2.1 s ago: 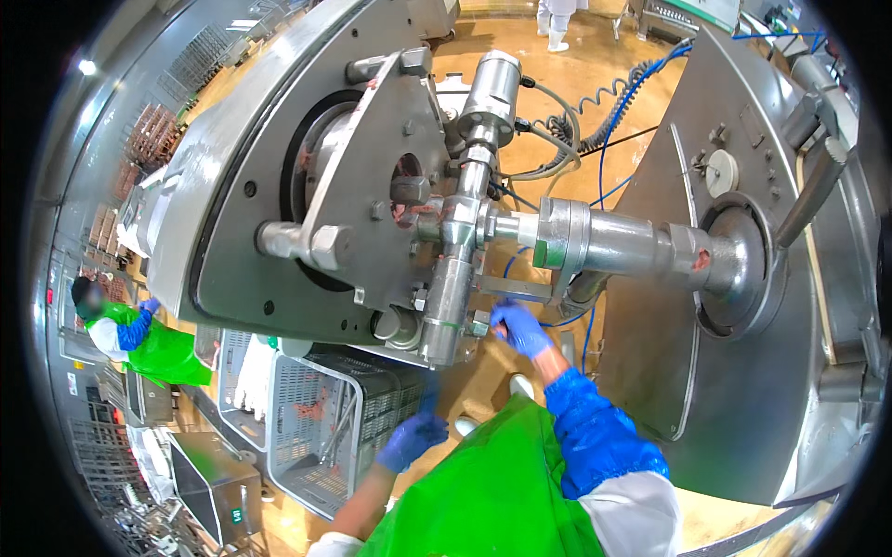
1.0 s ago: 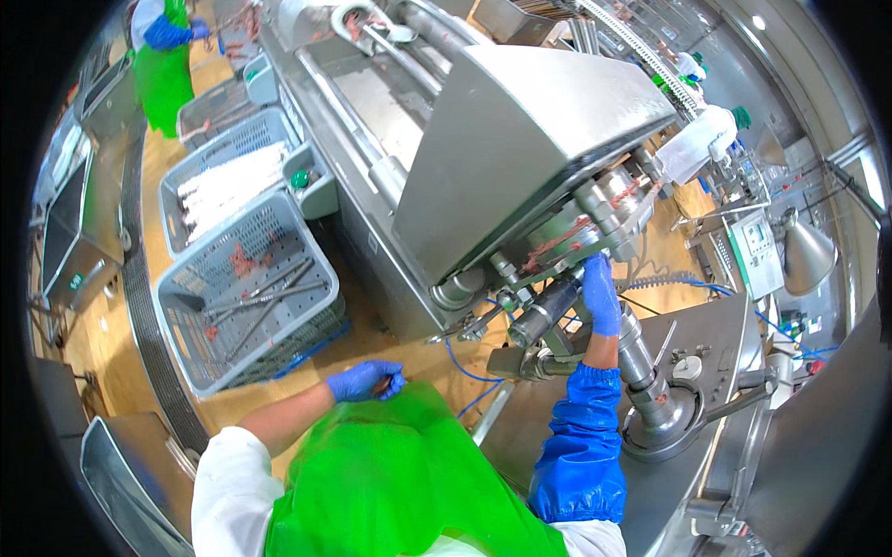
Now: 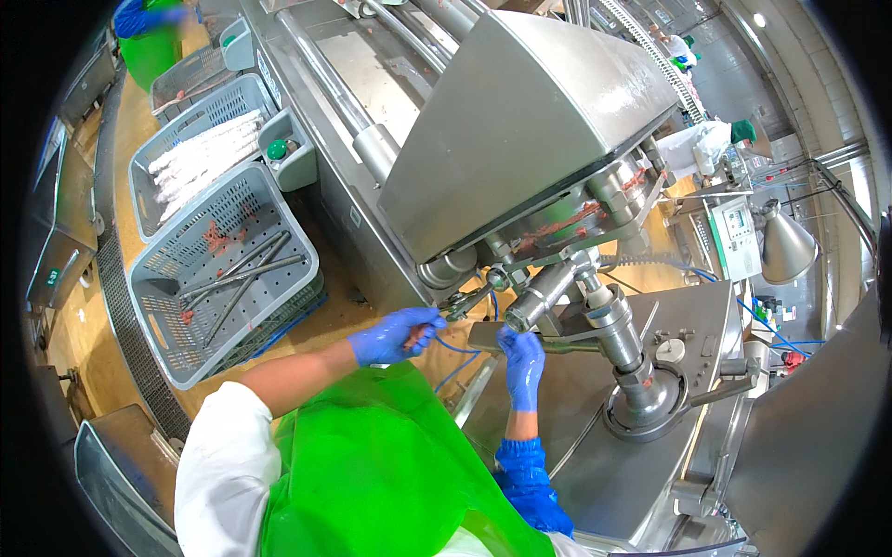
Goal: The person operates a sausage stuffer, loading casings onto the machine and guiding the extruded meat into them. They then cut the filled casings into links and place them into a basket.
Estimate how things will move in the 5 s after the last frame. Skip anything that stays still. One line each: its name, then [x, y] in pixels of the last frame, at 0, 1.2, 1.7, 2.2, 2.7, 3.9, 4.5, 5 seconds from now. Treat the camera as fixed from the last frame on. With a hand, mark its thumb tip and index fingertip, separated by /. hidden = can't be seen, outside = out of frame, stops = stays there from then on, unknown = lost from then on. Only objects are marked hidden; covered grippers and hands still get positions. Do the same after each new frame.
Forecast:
small clump of pink meat scraps: [415, 336] [335, 410] [335, 421] [341, 419] [331, 417] [383, 365] [321, 343] [304, 352]
left hand: [432, 312]/[437, 329] [337, 387]/[343, 400] [334, 398]/[343, 410] [341, 396]/[351, 407] [329, 395]/[339, 405] [383, 338]/[402, 355] [330, 313]/[330, 331] [310, 322]/[313, 341]
right hand: [516, 337]/[511, 326] [483, 259]/[477, 250] [506, 234]/[500, 226] [514, 255]/[507, 247] [501, 259]/[494, 252] [442, 360]/[438, 353] [642, 220]/[643, 218] [598, 227]/[614, 212]

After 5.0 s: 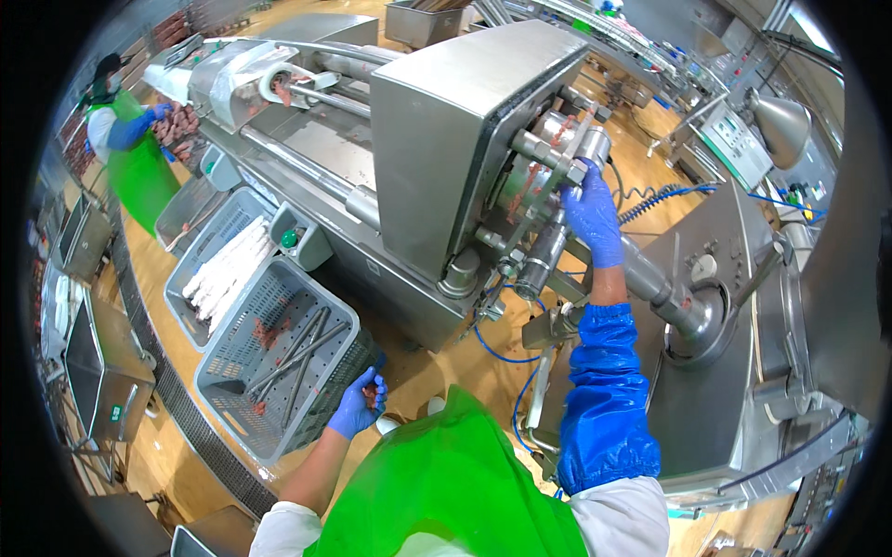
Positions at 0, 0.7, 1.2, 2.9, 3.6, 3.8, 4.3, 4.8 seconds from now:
small clump of pink meat scraps: [371, 394] [378, 434] [300, 447] hidden hidden hidden hidden hidden
left hand: [368, 367]/[376, 381] [372, 409]/[383, 421] [279, 430]/[296, 431] [140, 497]/[138, 490] [118, 290]/[130, 292] [141, 272]/[145, 285] [166, 215]/[167, 216] [218, 167]/[225, 166]
right hand: [567, 184]/[576, 165] [553, 179]/[564, 174] [421, 321]/[420, 311] [150, 495]/[155, 504] [107, 305]/[111, 307] [126, 264]/[128, 266] [225, 163]/[233, 154] [286, 83]/[295, 86]

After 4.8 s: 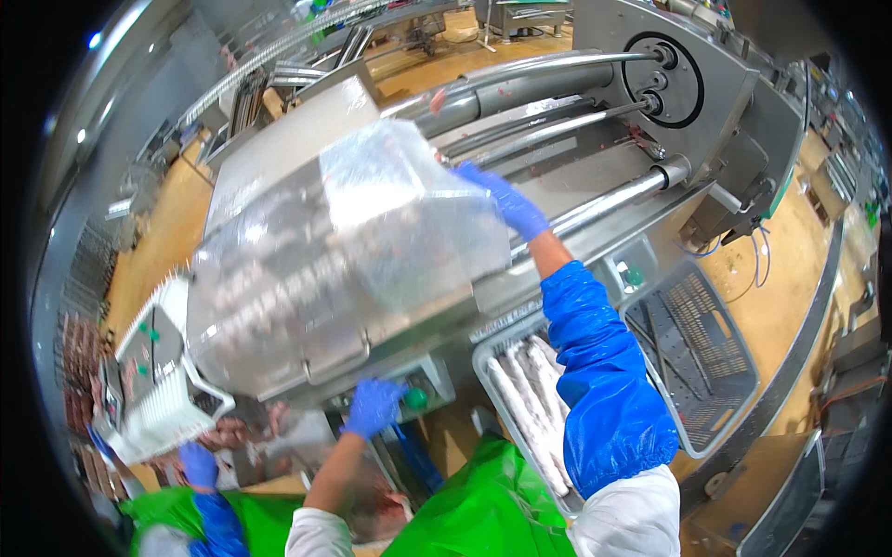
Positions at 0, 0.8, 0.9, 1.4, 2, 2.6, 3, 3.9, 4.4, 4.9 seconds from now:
pink sausage scraps: hidden [479, 208] [476, 200] [466, 170] [450, 127] [417, 208] hidden hidden hidden hidden
left hand: [396, 401]/[404, 388] [396, 418]/[402, 407] [397, 417]/[403, 404] [409, 417]/[408, 401] [407, 407]/[411, 395] [378, 459]/[383, 456] [393, 496]/[398, 499] [415, 503]/[414, 504] [374, 499]/[372, 494] [414, 446]/[420, 439]
right hand: [464, 164]/[444, 174] [472, 178]/[470, 193] [453, 181]/[448, 195] [474, 236]/[471, 225] [454, 97]/[444, 100] [407, 175]/[387, 182] [321, 460]/[309, 430] [615, 440]/[612, 438] [546, 443]/[554, 428] [530, 428]/[541, 411]

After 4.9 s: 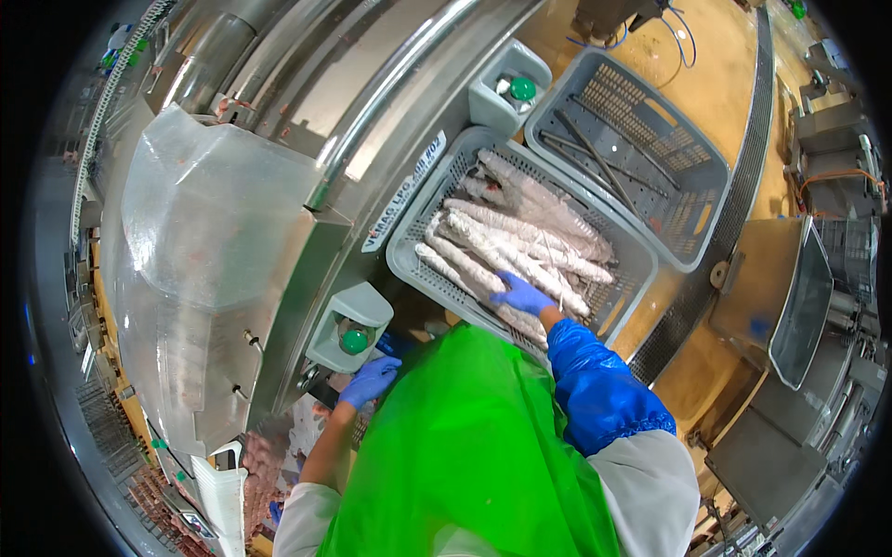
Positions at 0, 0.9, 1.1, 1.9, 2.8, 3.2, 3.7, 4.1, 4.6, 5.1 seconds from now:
long gray casing carrier tube: hidden [520, 273] [522, 262] [416, 225] [483, 245] [455, 209] [438, 204] [434, 212] [376, 261] [226, 315]
bunched pale pink sausage casing: [482, 274] [477, 334] [444, 357] [372, 280] [460, 295] [400, 290] [369, 295] [375, 288] [266, 393] [204, 348]
left hand: [395, 375]/[397, 363] [401, 270]/[400, 258] [375, 292]/[357, 273] [330, 319]/[314, 311] [392, 351]/[380, 337] [397, 342]/[389, 339] [383, 329]/[374, 312] [385, 329]/[381, 318] [324, 371]/[311, 354] [215, 367]/[200, 357]
right hand: [494, 297]/[498, 272] [590, 298]/[565, 260] [551, 274]/[509, 238] [529, 167]/[519, 169] [618, 144]/[589, 124] [523, 126]/[488, 118] [492, 134]/[462, 137] [483, 134]/[460, 135] [577, 90]/outside [367, 123]/[399, 116]

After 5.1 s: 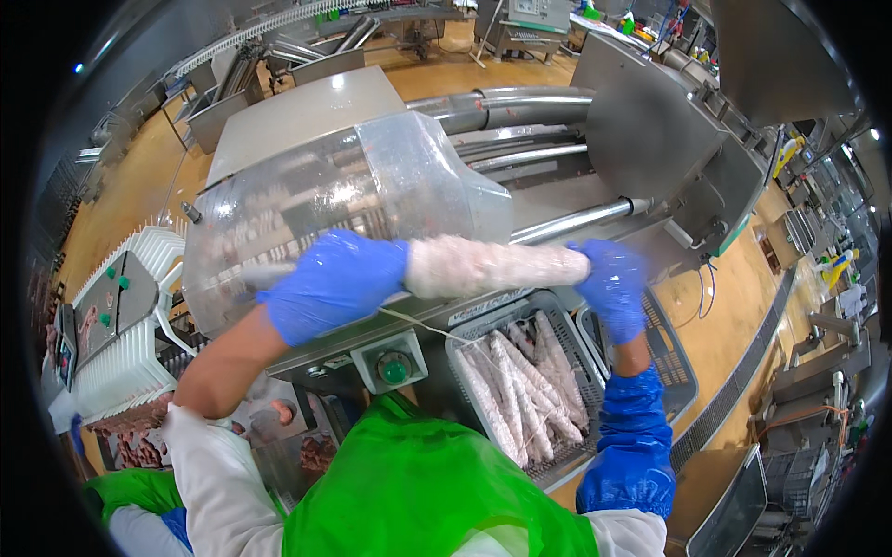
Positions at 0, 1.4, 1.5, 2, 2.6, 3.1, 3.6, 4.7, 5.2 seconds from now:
long gray casing carrier tube: [432, 267] [353, 174] [351, 175] [351, 197] [352, 195] [352, 196] [402, 192] [533, 361] [533, 361]
bunched pale pink sausage casing: [491, 266] [374, 110] [368, 110] [390, 136] [399, 122] [450, 107] [545, 78] [560, 109] [506, 119]
left hand: [398, 283]/[390, 268] [273, 206]/[243, 212] [274, 206]/[243, 211] [277, 212]/[247, 214] [280, 210]/[249, 212] [279, 213]/[251, 214] [282, 207]/[265, 192] [483, 119]/[476, 118] [511, 116]/[498, 111]
right hand: [576, 252]/[587, 259] [437, 138]/[421, 112] [433, 140]/[420, 113] [525, 124]/[523, 105] [513, 119]/[509, 101] [540, 121]/[539, 109] [452, 164]/[445, 153] [601, 235]/[600, 227] [545, 94]/[557, 86]

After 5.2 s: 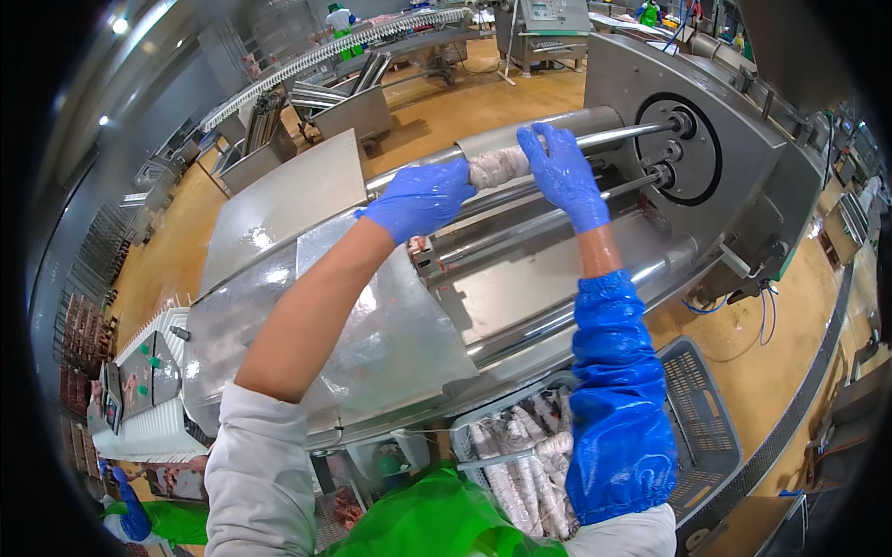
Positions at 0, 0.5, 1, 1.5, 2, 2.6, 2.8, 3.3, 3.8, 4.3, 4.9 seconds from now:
long gray casing carrier tube: [546, 448] [546, 448] [546, 448] [546, 448] [546, 448] [546, 448] [546, 448] [546, 448] [515, 452] [467, 464] [468, 523]
bunched pale pink sausage casing: [499, 167] [521, 160] [476, 247] stops
left hand: [469, 190]/[456, 183] [248, 365]/[244, 355] [390, 466]/[385, 460] [385, 468]/[379, 462] [387, 470]/[380, 462] [390, 469]/[382, 464] [391, 470]/[382, 464] [394, 472]/[391, 461] [412, 485]/[412, 467] [496, 477]/[510, 466] [464, 536]/[470, 509]
right hand: [518, 142]/[538, 123] [453, 210]/[444, 175] [641, 348]/[658, 343] [633, 337]/[648, 333] [634, 342]/[648, 336] [635, 343]/[647, 338] [634, 343]/[649, 338] [620, 406]/[637, 417] [534, 438]/[537, 440] [467, 444]/[484, 426] [597, 446]/[612, 429]

